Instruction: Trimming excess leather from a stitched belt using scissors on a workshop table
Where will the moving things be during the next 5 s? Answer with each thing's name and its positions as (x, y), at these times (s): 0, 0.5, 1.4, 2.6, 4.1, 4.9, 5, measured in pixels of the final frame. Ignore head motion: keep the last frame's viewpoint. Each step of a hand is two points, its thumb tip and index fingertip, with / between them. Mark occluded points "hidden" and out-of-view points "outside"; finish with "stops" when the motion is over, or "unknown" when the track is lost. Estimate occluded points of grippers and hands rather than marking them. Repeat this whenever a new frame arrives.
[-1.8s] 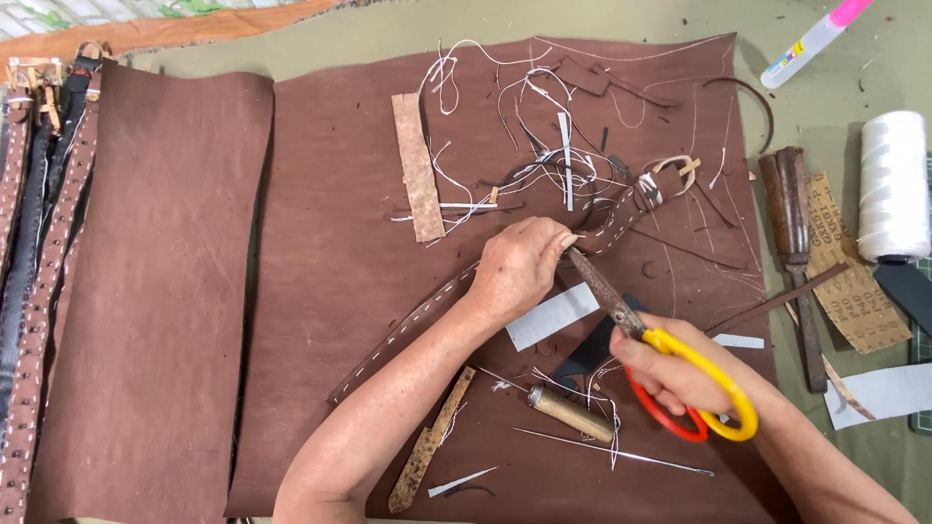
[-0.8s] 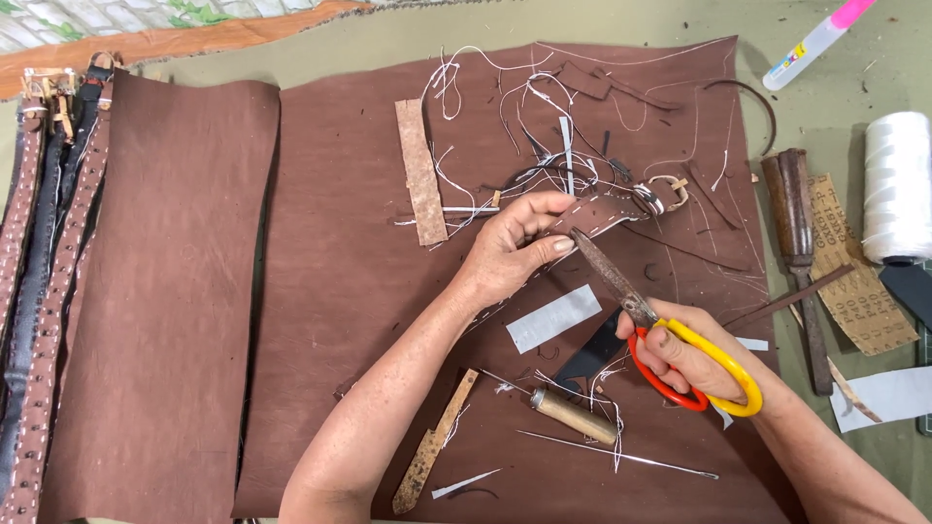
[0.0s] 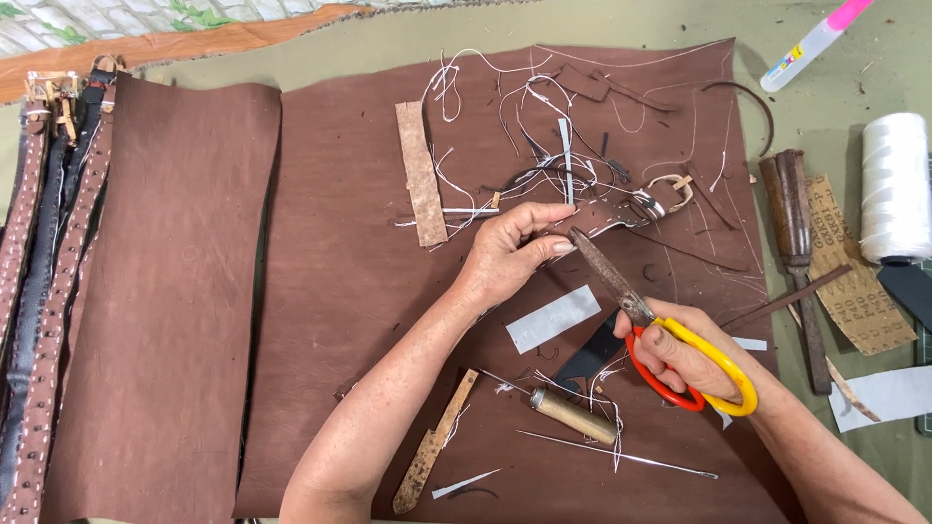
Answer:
brown stitched leather belt with buckle: (495, 304) (493, 294) (462, 277) (494, 273) (494, 273) (487, 292) (486, 292)
left hand: (565, 245)/(571, 209) (570, 242)/(570, 213) (569, 251)/(570, 229) (621, 301)/(582, 304) (637, 326)/(607, 331) (569, 261)/(576, 218) (566, 262)/(574, 221)
right hand: (646, 325)/(621, 339) (643, 327)/(621, 344) (624, 347)/(624, 351) (627, 337)/(623, 347) (624, 351)/(626, 356) (623, 327)/(625, 348) (621, 323)/(625, 352)

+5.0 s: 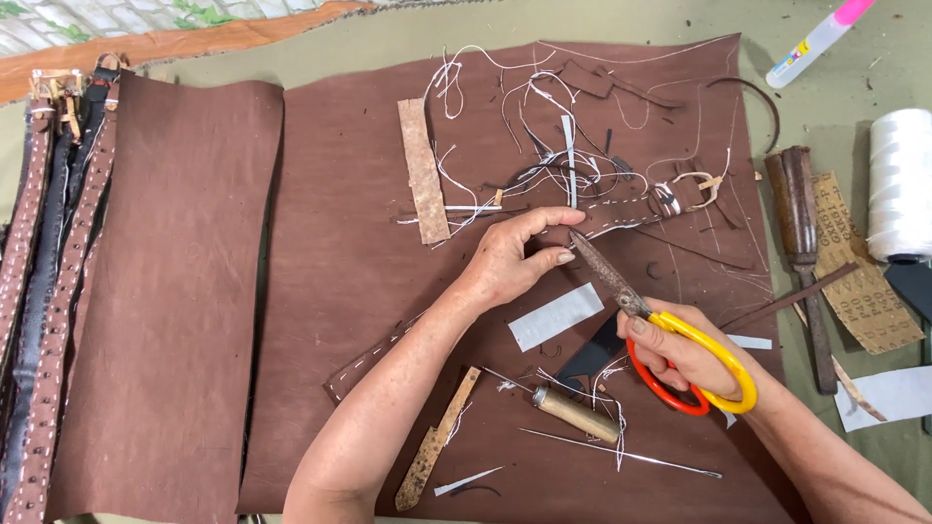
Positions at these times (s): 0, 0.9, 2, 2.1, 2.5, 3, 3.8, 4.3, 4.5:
left hand: (572, 257)/(581, 216) (566, 248)/(575, 213) (569, 249)/(573, 206) (570, 250)/(576, 208) (571, 242)/(575, 203) (567, 248)/(578, 208) (566, 248)/(572, 229) stops
right hand: (627, 318)/(632, 348) (700, 289)/(621, 354) (659, 312)/(613, 335) (652, 313)/(613, 338) (649, 315)/(613, 341) (638, 321)/(618, 349) (641, 314)/(617, 348) (621, 333)/(616, 356) (615, 336)/(615, 354)

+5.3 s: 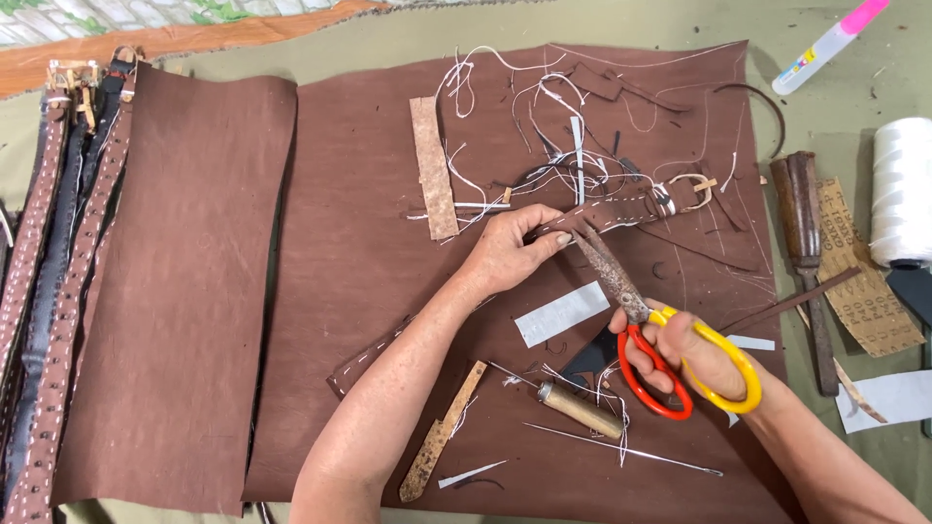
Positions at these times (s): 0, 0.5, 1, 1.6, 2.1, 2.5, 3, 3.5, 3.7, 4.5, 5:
left hand: (567, 237)/(573, 224) (566, 242)/(571, 226) (561, 232)/(567, 230) (559, 227)/(564, 232) (553, 234)/(562, 224) (556, 237)/(566, 229) (556, 222)/(554, 242) (557, 223)/(543, 247) stops
right hand: (688, 309)/(617, 333) (659, 308)/(609, 322) (647, 328)/(608, 314) (682, 308)/(610, 323) (664, 319)/(609, 331) (662, 319)/(610, 329) (654, 326)/(610, 334) (656, 323)/(605, 335) (651, 325)/(607, 334) (652, 322)/(610, 342) (648, 327)/(613, 340)

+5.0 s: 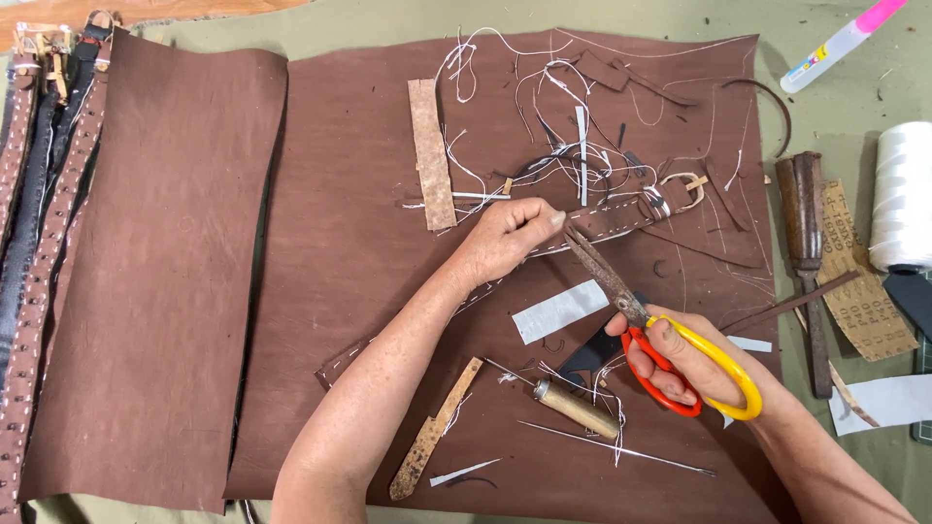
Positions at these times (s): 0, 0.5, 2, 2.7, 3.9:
left hand: (562, 215)/(544, 243) (562, 219)/(534, 243) (559, 221)/(559, 242) (559, 241)/(574, 215) (556, 244)/(576, 224)
right hand: (649, 326)/(612, 337) (640, 327)/(617, 338) (658, 291)/(646, 366) (655, 320)/(618, 337) (627, 345)/(647, 337)

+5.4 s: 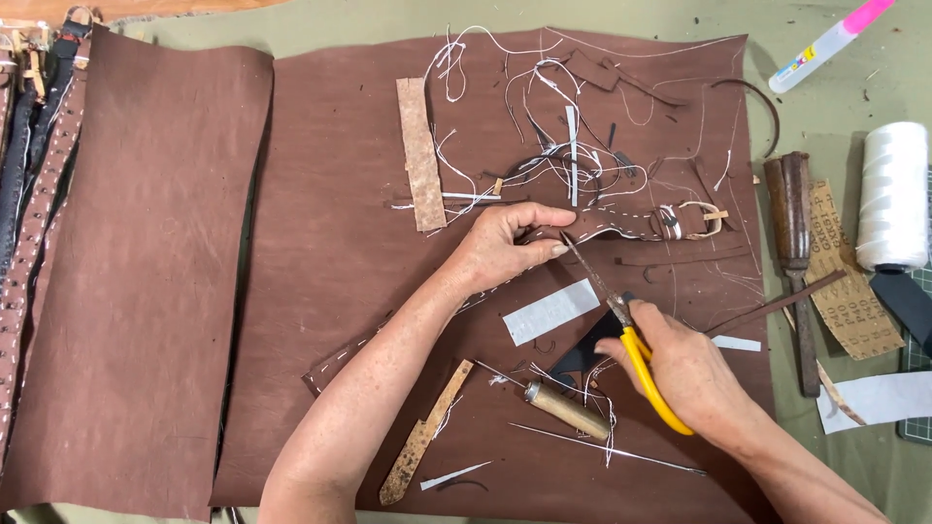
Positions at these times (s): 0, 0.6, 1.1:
scissors with red and yellow handles: (626, 325) (649, 315) (642, 311)
right hand: (604, 351)/(632, 323) (630, 341)/(631, 332) (629, 339)/(615, 335)

